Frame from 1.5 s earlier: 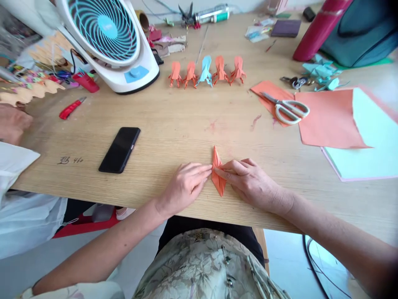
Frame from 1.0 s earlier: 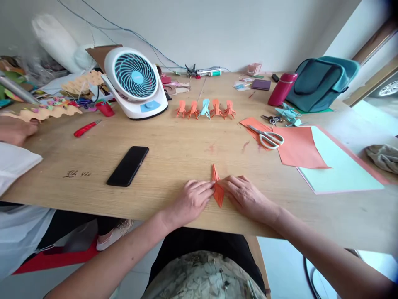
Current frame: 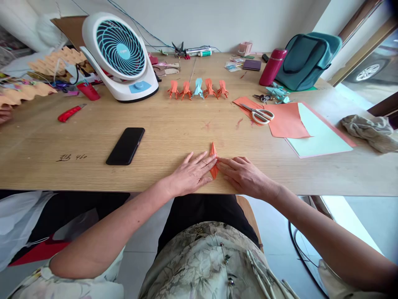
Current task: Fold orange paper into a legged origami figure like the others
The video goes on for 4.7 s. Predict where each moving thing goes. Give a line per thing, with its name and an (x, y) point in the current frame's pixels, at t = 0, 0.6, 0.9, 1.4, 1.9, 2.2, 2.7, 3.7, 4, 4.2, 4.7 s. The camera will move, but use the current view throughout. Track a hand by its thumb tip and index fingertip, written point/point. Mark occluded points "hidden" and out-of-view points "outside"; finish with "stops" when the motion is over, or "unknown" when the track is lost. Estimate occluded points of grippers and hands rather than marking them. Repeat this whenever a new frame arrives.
partly folded orange origami paper: (213, 161) (214, 162) (214, 162) (213, 161) (214, 163) (214, 163) (214, 163) (214, 162) (215, 163) (215, 163) (212, 179)
left hand: (212, 179)/(219, 161) (206, 176)/(221, 163) (205, 178)/(221, 163) (205, 178)/(220, 164) (206, 178)/(219, 165) (206, 178)/(219, 164) (205, 178)/(218, 163) (206, 178)/(220, 163) (206, 178)/(220, 164) (206, 178)/(218, 164) (215, 200)/(217, 177)
right hand: (225, 176)/(214, 167) (222, 178)/(215, 175) (221, 180)/(215, 178) (223, 180)/(216, 178) (225, 187)/(218, 183) (230, 191)/(222, 190) (227, 175)/(220, 174) (222, 178)/(216, 170) (223, 184)/(217, 178) (225, 189)/(218, 183) (232, 202)/(225, 187)

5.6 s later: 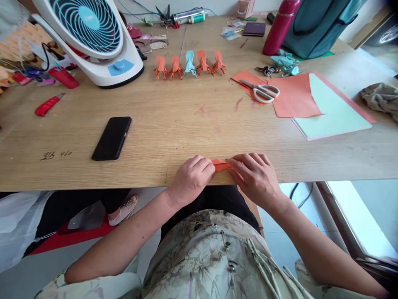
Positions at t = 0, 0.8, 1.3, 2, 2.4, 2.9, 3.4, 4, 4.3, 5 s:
partly folded orange origami paper: (215, 165) (209, 156) (212, 154) (210, 151) (210, 152) (209, 150) (209, 152) stops
left hand: (214, 171)/(214, 173) (205, 159)/(207, 162) (204, 156)/(206, 159) (205, 156)/(208, 156) (208, 155)/(211, 155) (206, 153)/(210, 155) (209, 152)/(211, 156) (208, 152)/(209, 155) (206, 153)/(208, 156) (208, 152)/(213, 152)
right hand: (233, 168)/(226, 163) (217, 159)/(220, 167) (213, 157)/(217, 163) (221, 158)/(219, 161) (222, 159)/(220, 163) (235, 163)/(231, 161) (228, 158)/(224, 158) (223, 153)/(227, 160) stops

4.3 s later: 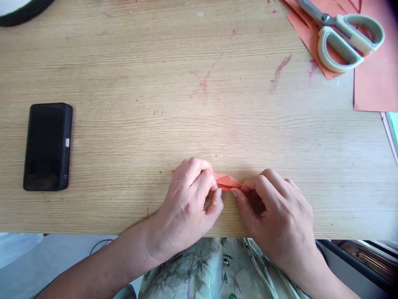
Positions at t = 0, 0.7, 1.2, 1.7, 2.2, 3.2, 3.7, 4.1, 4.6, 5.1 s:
partly folded orange origami paper: (216, 181) (222, 180) (222, 182) (225, 182) (224, 182) (213, 181) stops
left hand: (211, 187)/(214, 196) (215, 185)/(224, 186) (214, 187)/(231, 184) (215, 185)/(227, 187) (218, 185)/(225, 191) (206, 207)/(229, 195) (209, 208)/(228, 192) stops
right hand: (239, 187)/(247, 201) (240, 186)/(247, 200) (260, 213)/(246, 199) (249, 192)/(245, 195) (248, 190)/(251, 201) (254, 193)/(255, 202) (251, 215)/(231, 196) (249, 216)/(232, 193) (257, 215)/(247, 191) (247, 215)/(235, 193)

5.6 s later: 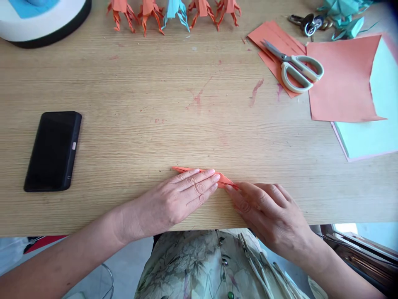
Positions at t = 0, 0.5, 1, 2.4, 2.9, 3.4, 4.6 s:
partly folded orange origami paper: (208, 177) (205, 173) (204, 172) (206, 174) (207, 177) (208, 176) (219, 175)
left hand: (196, 197)/(219, 188) (193, 194)/(215, 187) (189, 195)/(210, 185) (183, 199)/(207, 184) (199, 190)/(213, 178) (201, 178)/(212, 180) (218, 188)/(222, 188)
right hand: (245, 207)/(231, 192) (235, 210)/(219, 195) (233, 205)/(213, 194) (236, 218)/(222, 209) (240, 209)/(227, 204) (234, 192)/(225, 189) (237, 184)/(227, 173)

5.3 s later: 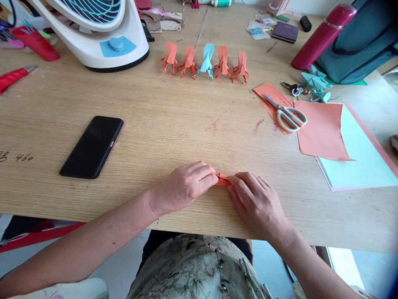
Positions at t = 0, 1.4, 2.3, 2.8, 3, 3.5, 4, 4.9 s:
partly folded orange origami paper: (221, 179) (215, 180) stops
left hand: (213, 181)/(217, 183) (203, 180)/(203, 186) (195, 176)/(195, 182) (192, 176)/(193, 182) (191, 175)/(193, 180) (185, 189)/(197, 178) (194, 175)/(195, 181) (200, 175)/(198, 180)
right hand: (233, 186)/(228, 182) (221, 189)/(217, 190) (216, 182)/(220, 189) (216, 181)/(215, 181) stops

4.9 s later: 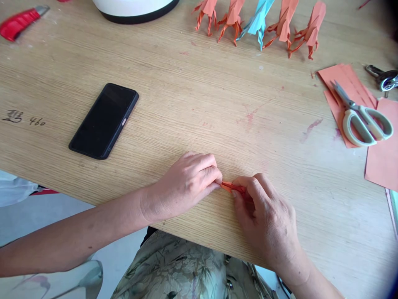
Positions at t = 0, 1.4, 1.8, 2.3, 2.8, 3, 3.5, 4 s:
left hand: (221, 180)/(217, 185) (218, 180)/(215, 187) (215, 178)/(216, 185) (210, 178)/(211, 185) (211, 173)/(213, 179) (203, 180)/(216, 180) (196, 192)/(214, 185) (218, 180)/(216, 183)
right hand: (239, 192)/(235, 190) (239, 192)/(235, 191) (239, 191)/(235, 189) (237, 186)/(236, 190) (230, 184)/(238, 189) stops

